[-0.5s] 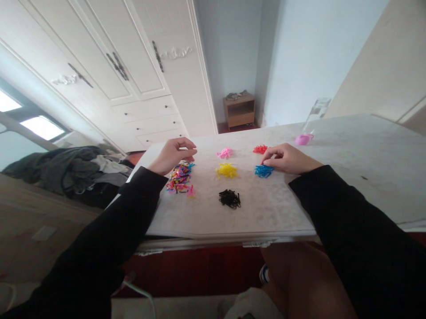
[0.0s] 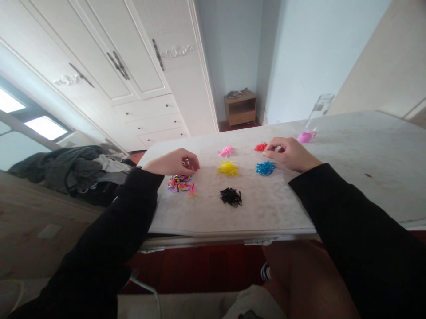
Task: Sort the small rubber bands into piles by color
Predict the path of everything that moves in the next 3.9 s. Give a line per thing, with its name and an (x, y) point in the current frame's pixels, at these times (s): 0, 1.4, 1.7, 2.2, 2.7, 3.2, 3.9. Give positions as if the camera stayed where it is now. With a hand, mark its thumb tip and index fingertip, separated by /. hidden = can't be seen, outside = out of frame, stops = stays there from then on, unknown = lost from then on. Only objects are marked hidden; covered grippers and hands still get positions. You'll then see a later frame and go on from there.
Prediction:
blue rubber band: hidden hidden hidden hidden (192, 166) (207, 169) (217, 166)
left hand: (194, 173)/(196, 172) (191, 175)/(199, 171) (190, 176)/(198, 172) (189, 175)/(200, 170) (195, 174)/(202, 166) (210, 172)/(212, 163) (222, 169)/(220, 162)
right hand: (263, 153)/(267, 157) (260, 157)/(266, 160) (261, 157)/(266, 161) (260, 158)/(266, 161) (262, 156)/(267, 160) (262, 154)/(267, 159) (216, 179)/(220, 177)

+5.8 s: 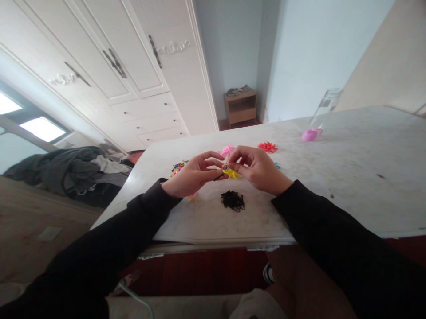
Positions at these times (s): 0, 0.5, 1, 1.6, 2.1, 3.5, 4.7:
blue rubber band: (225, 167) (263, 147) (271, 161) hidden hidden hidden hidden
black rubber band: (220, 178) (222, 182) (225, 184) (230, 194) (226, 190) stops
pink rubber band: hidden hidden hidden (223, 196) (224, 191) (223, 197) (223, 183)
left hand: (225, 173)/(223, 162) (225, 177)/(221, 166) (227, 186)/(224, 173) (229, 194)/(235, 189) (229, 188)/(228, 182) (226, 193)/(230, 191) (224, 189)/(225, 184)
right hand: (221, 167)/(230, 169) (257, 147)/(266, 149) (267, 159)/(273, 160) (272, 153)/(276, 155) (271, 151)/(275, 154) (268, 151)/(273, 154) (273, 152)/(274, 154)

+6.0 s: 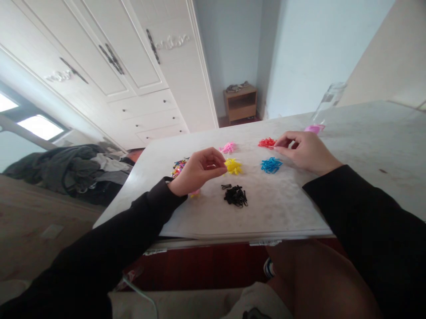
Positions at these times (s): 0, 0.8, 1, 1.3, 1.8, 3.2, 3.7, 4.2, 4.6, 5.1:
pink rubber band: (226, 168) (218, 149) (219, 151) (219, 154) (232, 144) hidden hidden hidden hidden hidden
left hand: (228, 172)/(224, 166) (216, 158)/(218, 155) (218, 160)/(219, 157) (220, 161)/(220, 161) (212, 154)/(209, 146) (198, 157)/(196, 151) (193, 158)/(193, 156) (198, 157)/(200, 155) (203, 162)/(203, 159) (199, 163)/(202, 159)
right hand: (273, 148)/(276, 150) (234, 146)/(225, 145) (229, 147)/(218, 144) (224, 156)/(215, 159) (235, 144)/(234, 150) (240, 148)/(238, 152) (240, 149)/(237, 153) stops

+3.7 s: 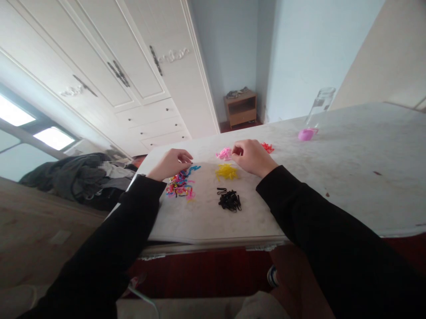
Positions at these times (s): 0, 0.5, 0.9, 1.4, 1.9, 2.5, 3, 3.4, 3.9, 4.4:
pink rubber band: hidden hidden hidden hidden hidden hidden (206, 167) (210, 165) (227, 150) hidden
left hand: (191, 164)/(192, 162) (195, 164)/(197, 161) (201, 168)/(201, 165) (197, 169)/(200, 165) (197, 172)/(201, 168) (194, 183)/(201, 177) (207, 169)/(204, 164) (211, 169)/(207, 164) (210, 167)/(207, 160) (211, 168)/(209, 161)
right hand: (235, 155)/(233, 159) (234, 156)/(233, 160) (234, 157)/(233, 160) (234, 157)/(233, 161) (234, 158)/(232, 161) (233, 159)/(232, 162) (219, 168)/(216, 168) (217, 174)/(208, 172) (229, 153)/(225, 153) (233, 159)/(229, 162)

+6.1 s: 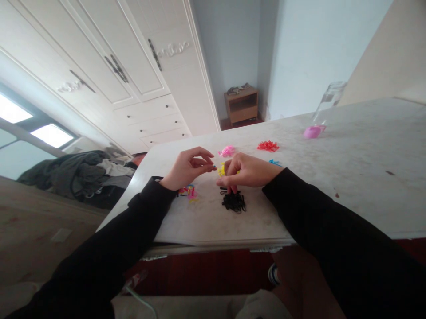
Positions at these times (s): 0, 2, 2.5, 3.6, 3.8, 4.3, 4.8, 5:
left hand: (216, 168)/(212, 159) (202, 158)/(198, 150) (197, 154)/(194, 148) (187, 165)/(189, 161) (186, 162)/(188, 159) (186, 159)/(188, 155) (183, 158)/(189, 153) (191, 158)/(196, 154)

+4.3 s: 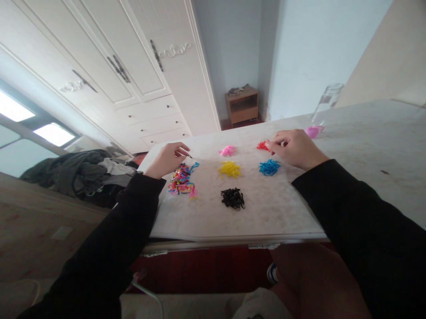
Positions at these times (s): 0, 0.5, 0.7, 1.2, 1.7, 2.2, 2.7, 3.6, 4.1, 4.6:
black rubber band: (190, 156) (192, 160) (192, 160) hidden hidden hidden (205, 155) (222, 165) stops
blue rubber band: (196, 165) (196, 165) (196, 165) hidden hidden hidden hidden (224, 167) (245, 155) hidden
left hand: (187, 158)/(189, 154) (184, 157)/(190, 153) (192, 157)/(196, 153) (194, 163)/(198, 160) (192, 161)/(197, 157) (194, 160)/(196, 155) (206, 159)/(204, 152) (224, 169)/(218, 163) (222, 169)/(219, 166) (219, 168)/(220, 167)
right hand: (266, 144)/(271, 154) (266, 145)/(272, 155) (266, 145)/(273, 156) (266, 146)/(275, 157) (266, 147)/(277, 157) (265, 147)/(276, 157) (264, 146)/(274, 156) (236, 173)/(228, 173) (247, 149)/(252, 160) unknown

